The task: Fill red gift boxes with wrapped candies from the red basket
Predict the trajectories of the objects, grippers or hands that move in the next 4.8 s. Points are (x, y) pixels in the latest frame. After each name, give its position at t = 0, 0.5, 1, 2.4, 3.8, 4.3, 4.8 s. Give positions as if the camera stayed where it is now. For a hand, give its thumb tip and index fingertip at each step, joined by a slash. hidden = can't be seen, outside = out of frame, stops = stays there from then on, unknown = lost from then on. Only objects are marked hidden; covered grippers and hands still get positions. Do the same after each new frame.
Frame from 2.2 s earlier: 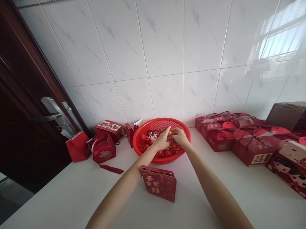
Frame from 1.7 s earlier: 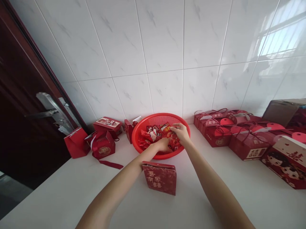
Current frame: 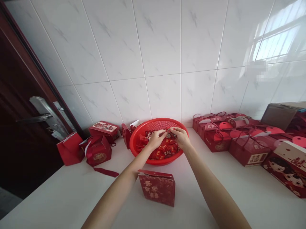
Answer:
left hand: (167, 132)/(168, 134) (164, 138)/(166, 137) (163, 161)/(160, 157) (163, 152)/(166, 153) unknown
right hand: (169, 129)/(171, 130) (175, 125)/(177, 126) (175, 124)/(177, 127) (172, 122)/(173, 128) (175, 126)/(178, 127) stops

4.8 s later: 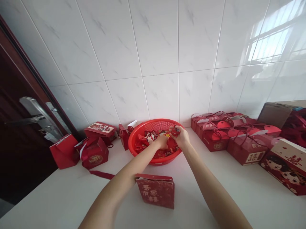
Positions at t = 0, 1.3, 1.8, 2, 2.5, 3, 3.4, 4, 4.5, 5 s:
handful of red wrapped candies: (175, 132) (174, 131) (174, 127) (170, 125) (165, 128) (151, 149) (152, 152) (153, 157) (155, 156) (157, 171)
left hand: (168, 148)/(168, 146) (160, 148)/(162, 146) (160, 127)/(161, 125) (157, 129)/(156, 126) (151, 147)/(150, 145) (153, 169)/(156, 169) (155, 169)/(157, 168) (152, 181)/(158, 165) (152, 183)/(156, 166) (153, 182)/(157, 167)
right hand: (174, 126)/(176, 126) (173, 123)/(175, 125) (174, 119)/(176, 122) (170, 118)/(170, 120) (165, 123)/(162, 123) (149, 154)/(155, 157) (148, 160)/(156, 162) (147, 169)/(147, 169) (147, 168)/(149, 167) (150, 167)/(151, 165)

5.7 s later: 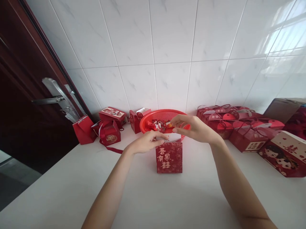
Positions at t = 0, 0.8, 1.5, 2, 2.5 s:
red floral gift box with gold characters: (169, 156) (182, 155) (186, 156) (283, 154) (283, 155)
left hand: (166, 142)/(170, 140) (175, 140)/(179, 138) (175, 146)/(173, 138) (181, 156)/(183, 155) (180, 160)/(184, 161)
right hand: (173, 130)/(170, 126) (190, 139)/(187, 137) (195, 142)/(196, 147) (301, 147)/(294, 151) (298, 146)/(301, 147)

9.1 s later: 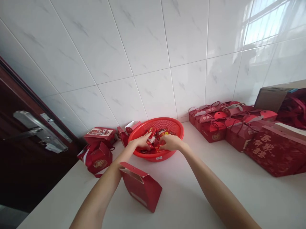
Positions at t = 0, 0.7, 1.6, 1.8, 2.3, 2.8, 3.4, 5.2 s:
handful of red wrapped candies: hidden (162, 139) (165, 133) (165, 133) (164, 133) (166, 131) (163, 132) (169, 127)
left hand: (151, 150)/(154, 132) (149, 148)/(150, 146) (163, 151)/(165, 150) (163, 151)/(164, 151) (162, 153)/(164, 153) (166, 138)/(162, 136) (163, 127)/(160, 133) (169, 142)/(166, 141)
right hand: (160, 148)/(160, 147) (162, 144)/(161, 143) (167, 137)/(163, 132) (166, 136)/(164, 131) (166, 136)/(163, 131) (168, 134)/(165, 128) (164, 136)/(164, 134) (168, 126)/(170, 124)

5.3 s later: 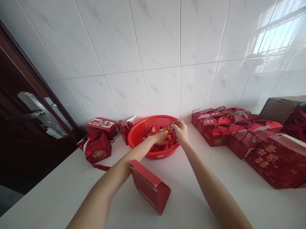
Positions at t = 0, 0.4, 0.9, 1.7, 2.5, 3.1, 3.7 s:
left hand: (169, 142)/(166, 140) (171, 135)/(165, 136) (170, 126)/(162, 130) (157, 142)/(157, 140) (155, 145)/(159, 141) (171, 131)/(165, 128) (170, 130)/(172, 124)

